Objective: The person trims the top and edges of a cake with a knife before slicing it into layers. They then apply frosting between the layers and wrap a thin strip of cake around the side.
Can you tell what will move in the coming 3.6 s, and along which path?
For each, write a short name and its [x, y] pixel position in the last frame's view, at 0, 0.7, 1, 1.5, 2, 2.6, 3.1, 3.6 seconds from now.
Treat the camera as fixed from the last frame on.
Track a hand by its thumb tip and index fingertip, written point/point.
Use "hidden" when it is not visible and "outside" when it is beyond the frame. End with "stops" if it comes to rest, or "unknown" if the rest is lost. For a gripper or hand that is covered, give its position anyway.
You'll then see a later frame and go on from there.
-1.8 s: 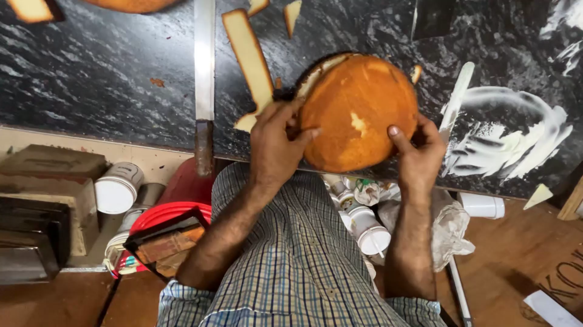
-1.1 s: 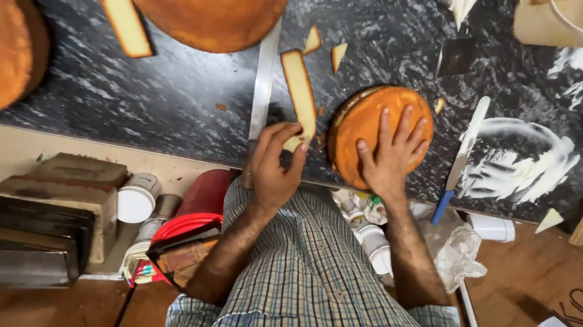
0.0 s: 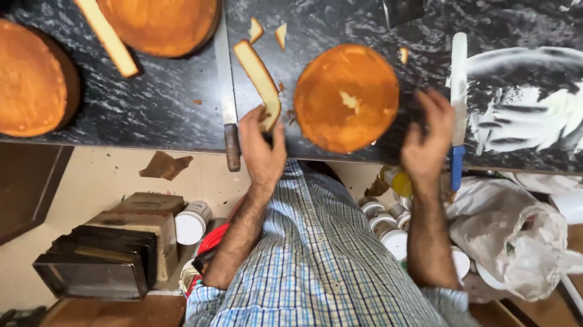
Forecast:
round sponge cake: [346, 98] [360, 123] [366, 129] [351, 116] [363, 108] [353, 101] [347, 102] [358, 110]
curved strip of cake: [260, 82] [286, 91] [313, 8] hidden hidden hidden hidden hidden
long knife with wooden handle: [227, 91] [227, 91] [227, 91] [254, 133] [494, 181] [471, 159] [494, 165] [470, 177]
left hand: [278, 124]/[261, 106] [302, 100]/[271, 84] [307, 21]/[265, 3] [268, 180]/[251, 169] [375, 139]/[382, 103] [402, 129]/[405, 94] [399, 129]/[405, 101] [412, 119]/[416, 95]
right hand: [417, 127]/[420, 97] [396, 153]/[402, 140] [395, 157]/[399, 145] [302, 169]/[308, 162] [400, 210]/[405, 195] [374, 188]/[393, 170] [412, 180]/[416, 163] [407, 220]/[412, 204]

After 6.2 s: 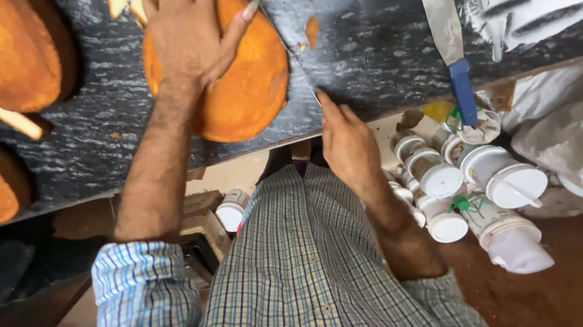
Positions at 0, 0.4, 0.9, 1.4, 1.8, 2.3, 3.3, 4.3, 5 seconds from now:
round sponge cake: [217, 65] [214, 67] [212, 62] [221, 72] [222, 71] [216, 65] [221, 60] [203, 67] [214, 75]
long knife with wooden handle: [301, 69] [297, 88] [293, 72] [300, 100] [308, 104] [300, 99] [300, 89] [282, 94] [297, 116]
left hand: [250, 15]/outside [233, 10]/outside [268, 48]/[243, 1] [269, 25]/[244, 8] [255, 43]/[233, 5] [268, 23]/[239, 1] [266, 17]/outside [242, 23]/[209, 9] unknown
right hand: [330, 130]/[325, 102] [327, 143]/[325, 114] [321, 132]/[318, 102] [320, 156]/[322, 129] [324, 159]/[325, 129] [322, 167]/[322, 137] [317, 155]/[318, 129] [298, 150]/[299, 120] [320, 172]/[318, 144]

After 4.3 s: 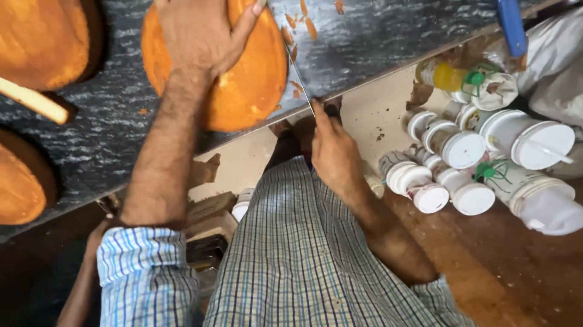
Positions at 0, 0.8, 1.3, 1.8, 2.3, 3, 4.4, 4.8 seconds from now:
round sponge cake: [215, 57] [227, 65] [235, 69] [216, 73] [229, 79] [241, 44] [329, 26] [308, 30]
long knife with wooden handle: [300, 80] [318, 102] [334, 109] [311, 109] [343, 102] [359, 178] [416, 56] [398, 52]
right hand: [320, 139]/[319, 106] [346, 160]/[344, 130] [349, 167]/[349, 137] [328, 161]/[327, 132] [349, 155]/[349, 143] [393, 222]/[391, 202] [429, 102]/[422, 120] [411, 97]/[405, 114]

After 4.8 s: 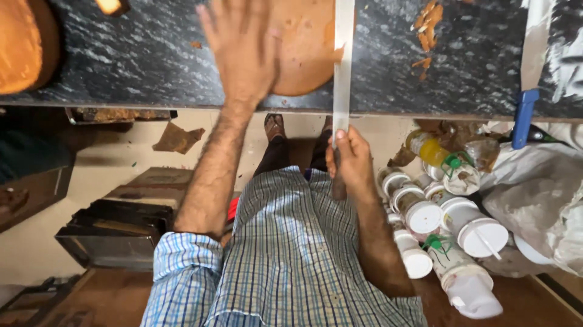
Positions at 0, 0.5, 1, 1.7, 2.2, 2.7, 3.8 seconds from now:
round sponge cake: [284, 32] [282, 30] [284, 25] [291, 24] [287, 14] [286, 15] outside
long knife with wooden handle: [342, 86] [317, 85] [303, 85] [278, 81] [299, 123] [390, 117] outside
thin brown piece of cake crust: hidden hidden hidden hidden [282, 38] [282, 38] outside
left hand: [277, 27]/outside [215, 29]/[206, 5] [213, 28]/[205, 5] [217, 34]/[207, 10] [215, 21]/outside [244, 20]/[232, 32] outside
right hand: [339, 124]/[330, 136] [310, 124]/[303, 137] [295, 121]/[290, 135] [278, 126]/[276, 141] [310, 163]/[309, 175] [387, 160]/[377, 172] outside

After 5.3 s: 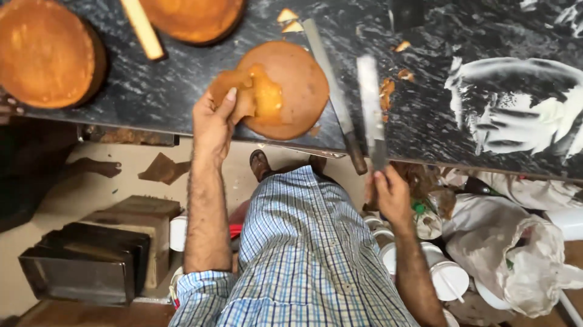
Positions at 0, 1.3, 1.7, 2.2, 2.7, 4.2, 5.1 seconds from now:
palette knife with blue handle: [373, 127] [324, 157] [421, 100] [402, 90] stops
thin brown piece of cake crust: [232, 94] [237, 103] [290, 111] [319, 126] [289, 89] [298, 90] [296, 85]
left hand: [232, 92]/[234, 78] [218, 102]/[223, 81] [278, 105]/[286, 89] [320, 120]/[316, 107] [299, 100]/[285, 68] [327, 134]/[307, 78] [330, 119]/[297, 72]
right hand: [378, 174]/[376, 162] [356, 185]/[343, 168] [419, 138]/[423, 116] [325, 106]/[323, 103] [299, 57]/[301, 58] [325, 77]/[321, 75] [301, 56]/[301, 52]

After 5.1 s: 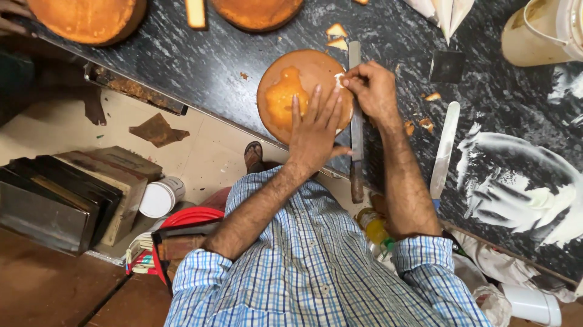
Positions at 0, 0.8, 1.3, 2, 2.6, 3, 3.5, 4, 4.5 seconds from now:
round sponge cake: [305, 97] [305, 96] [286, 94] [173, 55] [252, 91] [256, 96] [221, 78] [224, 70] [224, 75]
long knife with wooden handle: [356, 125] [360, 108] [348, 128] [325, 120] [363, 117] [339, 118] stops
thin brown piece of cake crust: [333, 111] [334, 107] [317, 100] hidden hidden hidden hidden hidden hidden
left hand: [351, 155]/[339, 97] [290, 112]/[248, 80] [259, 94]/[254, 70] [198, 112]/[165, 63] [296, 113]/[284, 65] [231, 111]/[196, 87] [191, 87]/[151, 54] [186, 76]/[160, 54] [241, 140]/[251, 94]
right hand: [347, 81]/[348, 76] [353, 175]/[365, 149] [348, 184]/[358, 173] [313, 175]/[328, 158] [348, 170]/[363, 154] [320, 110]/[335, 85] [271, 100]/[300, 81] [194, 75]/[219, 38] [286, 124]/[299, 107]

